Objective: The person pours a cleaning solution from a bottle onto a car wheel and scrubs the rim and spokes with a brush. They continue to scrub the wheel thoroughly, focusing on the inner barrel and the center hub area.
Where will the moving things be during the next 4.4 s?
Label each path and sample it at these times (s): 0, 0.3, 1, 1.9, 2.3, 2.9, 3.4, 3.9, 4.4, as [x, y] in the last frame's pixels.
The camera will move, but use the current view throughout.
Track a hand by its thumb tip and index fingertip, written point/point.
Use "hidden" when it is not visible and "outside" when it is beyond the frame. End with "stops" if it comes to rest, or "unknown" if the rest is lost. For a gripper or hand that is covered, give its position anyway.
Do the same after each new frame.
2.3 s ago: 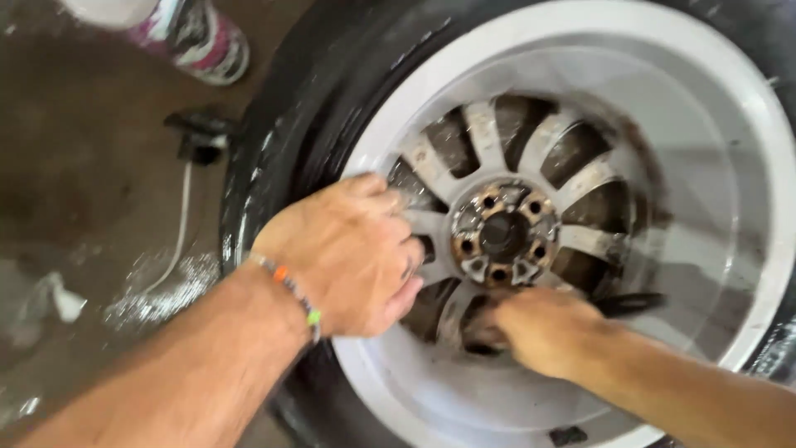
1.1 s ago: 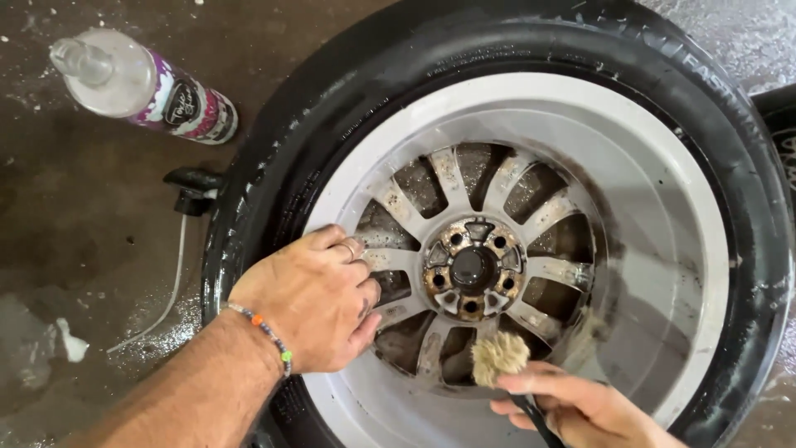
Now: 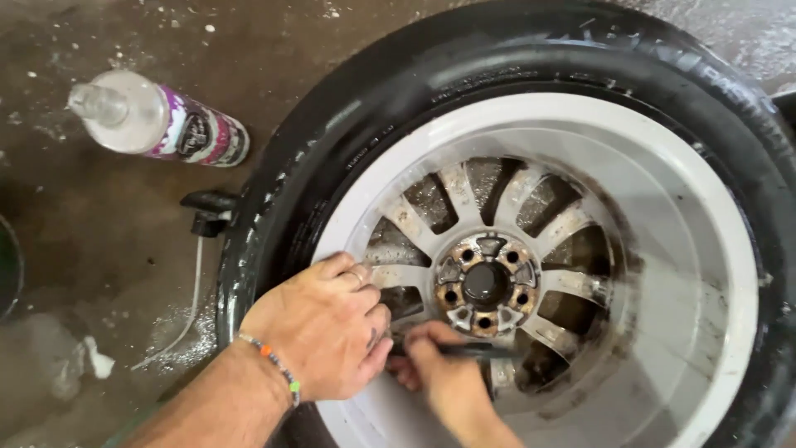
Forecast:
black-handled detailing brush: [442, 350] [429, 366] [444, 336] [411, 346] [430, 353] [443, 333] [435, 343] [439, 348] [428, 362]
right hand: [415, 338]/[408, 348] [397, 352]/[396, 342] [413, 350]/[414, 366] [389, 349]/[399, 359] [404, 345]/[397, 340] [413, 329]/[402, 327] [416, 336]/[407, 330] [419, 338]/[411, 327] [407, 351]/[396, 348]

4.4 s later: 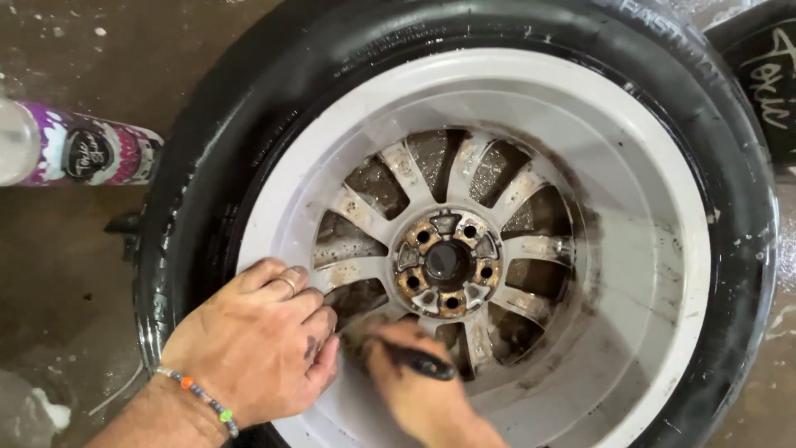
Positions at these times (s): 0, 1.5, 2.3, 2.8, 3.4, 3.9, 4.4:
black-handled detailing brush: [398, 353] [431, 335] [397, 349] [410, 331] [399, 336] [411, 337] [417, 337]
right hand: [374, 347]/[363, 345] [405, 326]/[397, 323] [375, 346]/[372, 333] [382, 326]/[375, 320] [374, 335]/[372, 324] [380, 332]/[370, 327] [388, 326]/[392, 314]

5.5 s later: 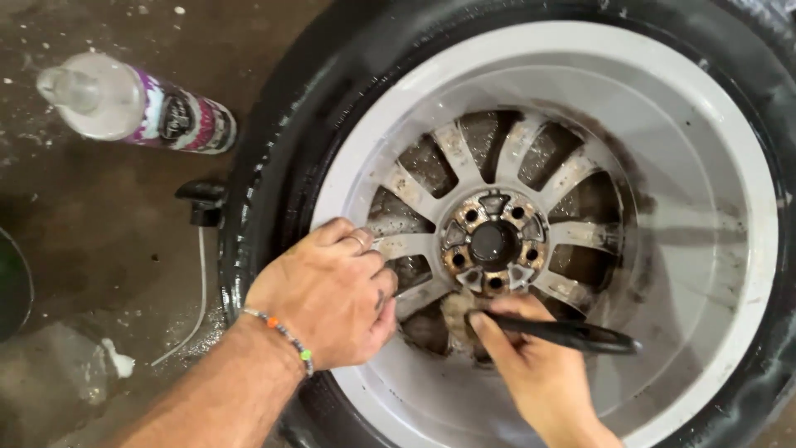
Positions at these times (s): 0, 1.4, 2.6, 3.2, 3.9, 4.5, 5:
black-handled detailing brush: [541, 330] [479, 314] [441, 336] [448, 315] [447, 315] [442, 308] [438, 301]
right hand: [478, 322]/[488, 318] [484, 334]/[469, 295] [444, 340]/[431, 344] [462, 331]/[449, 332] [457, 339]/[450, 348] [465, 351]/[451, 331] [452, 321]/[439, 320]

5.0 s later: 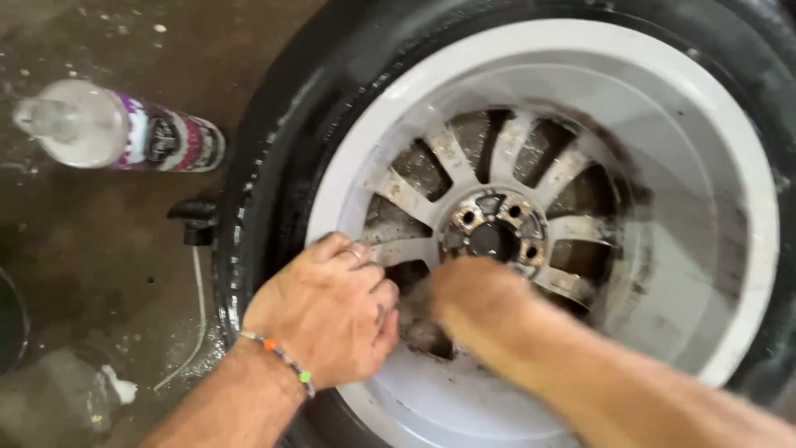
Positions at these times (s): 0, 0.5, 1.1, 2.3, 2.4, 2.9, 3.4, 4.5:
black-handled detailing brush: [435, 305] [534, 358] [469, 350] [454, 335] [432, 356] [439, 346] [438, 347] [423, 343]
right hand: [451, 325]/[438, 324] [547, 350]/[499, 354] [433, 337]/[430, 303] [435, 317]/[436, 301] [415, 337]/[411, 322] [426, 331]/[422, 312] [417, 334]/[413, 314] [410, 330]/[402, 316]

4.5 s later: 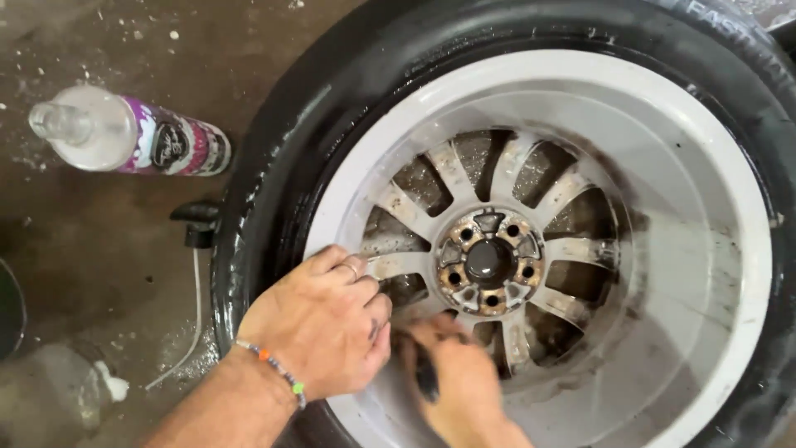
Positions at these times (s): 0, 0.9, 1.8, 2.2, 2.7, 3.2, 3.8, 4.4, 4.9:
black-handled detailing brush: [419, 360] [410, 354] [442, 331] [422, 359] [451, 362] [443, 370] [440, 352] [424, 357] [441, 341]
right hand: [407, 346]/[399, 331] [399, 356]/[389, 343] [428, 333]/[422, 317] [403, 353]/[395, 345] [431, 356]/[417, 345] [413, 348]/[400, 348] [419, 339]/[414, 331] [404, 351]/[396, 340] [411, 337]/[404, 328]

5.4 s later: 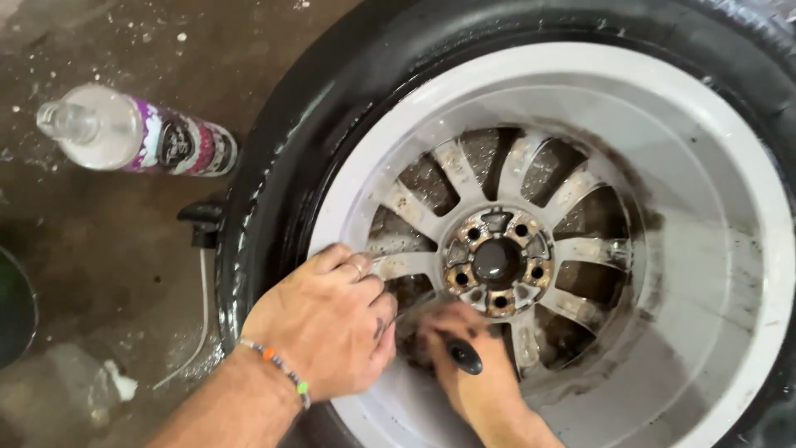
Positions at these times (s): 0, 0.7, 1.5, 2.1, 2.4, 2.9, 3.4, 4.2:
black-handled detailing brush: [453, 346] [404, 348] [430, 335] [436, 329] [437, 335] [443, 331] [437, 344] [456, 332]
right hand: [427, 334]/[423, 329] [411, 353]/[402, 334] [444, 342]/[429, 318] [423, 336]/[421, 325] [422, 338]/[426, 331] [413, 344]/[409, 337] [408, 354]/[405, 347] [428, 359]/[420, 359]

